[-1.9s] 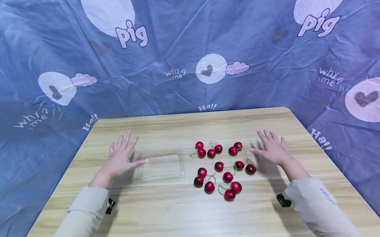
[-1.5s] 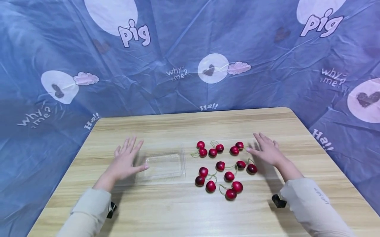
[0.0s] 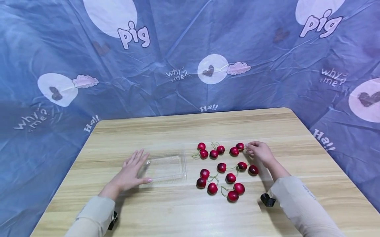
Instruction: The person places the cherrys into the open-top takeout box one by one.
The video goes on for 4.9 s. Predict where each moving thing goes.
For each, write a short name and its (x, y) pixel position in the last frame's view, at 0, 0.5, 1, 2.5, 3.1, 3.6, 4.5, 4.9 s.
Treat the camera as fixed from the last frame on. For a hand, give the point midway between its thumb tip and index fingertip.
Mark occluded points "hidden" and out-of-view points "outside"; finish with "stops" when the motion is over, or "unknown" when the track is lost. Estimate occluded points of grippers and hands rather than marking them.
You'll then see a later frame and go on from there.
pair of red cherries with green stems: (237, 149) (237, 150) (238, 151) (231, 152) (219, 154) (212, 155) (189, 157) (182, 158)
right hand: (252, 146) (252, 147) (253, 147) (246, 147) (234, 148) (227, 149) (204, 150) (195, 150)

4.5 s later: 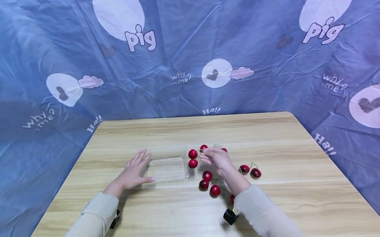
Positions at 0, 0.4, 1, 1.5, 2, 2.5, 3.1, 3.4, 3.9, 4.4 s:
pair of red cherries with green stems: (193, 159) (185, 159) (177, 162) (170, 164) (165, 167) (161, 168) (156, 171) (155, 172) stops
right hand: (207, 152) (198, 152) (189, 154) (182, 155) (175, 158) (170, 159) (165, 164) (166, 164) (162, 164) (164, 161)

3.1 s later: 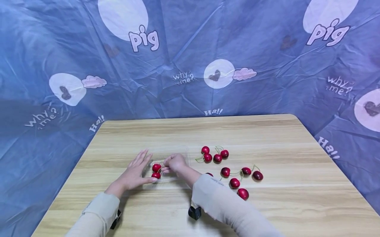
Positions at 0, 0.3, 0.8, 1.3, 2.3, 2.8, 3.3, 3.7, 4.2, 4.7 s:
right hand: (166, 165) (167, 165) (163, 165) (165, 162) (181, 157) (189, 156) (200, 156) (211, 156) (222, 156) (235, 158)

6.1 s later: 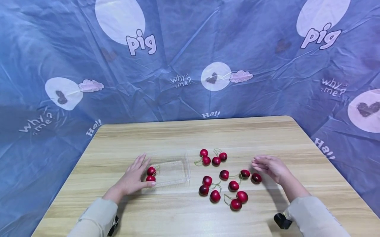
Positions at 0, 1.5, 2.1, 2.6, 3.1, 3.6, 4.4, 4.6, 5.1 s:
pair of red cherries with green stems: (251, 176) (251, 176) (252, 177) (252, 178) (252, 177) (255, 173) (251, 166) (249, 166) (243, 163)
right hand: (261, 159) (265, 168) (258, 169) (258, 167) (262, 167) (266, 164) (264, 158) (263, 157) (257, 156)

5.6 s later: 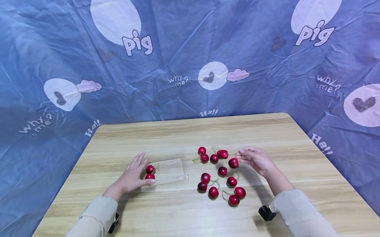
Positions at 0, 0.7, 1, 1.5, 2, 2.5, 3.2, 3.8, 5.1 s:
pair of red cherries with green stems: (229, 159) (212, 161) (204, 161) (191, 161) (184, 161) (177, 160) (171, 162) (165, 164) (156, 168)
right hand: (245, 153) (226, 155) (219, 155) (206, 155) (198, 154) (190, 154) (181, 155) (174, 157) (166, 165)

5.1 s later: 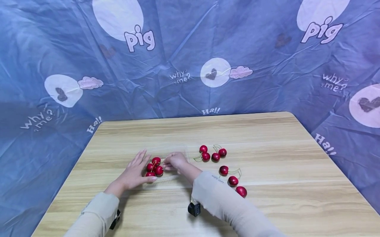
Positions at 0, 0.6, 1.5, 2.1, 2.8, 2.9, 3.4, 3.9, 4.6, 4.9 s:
right hand: (167, 163) (167, 161) (172, 160) (182, 157) (198, 156) (199, 156) (210, 157) (224, 158) (244, 164) (248, 165)

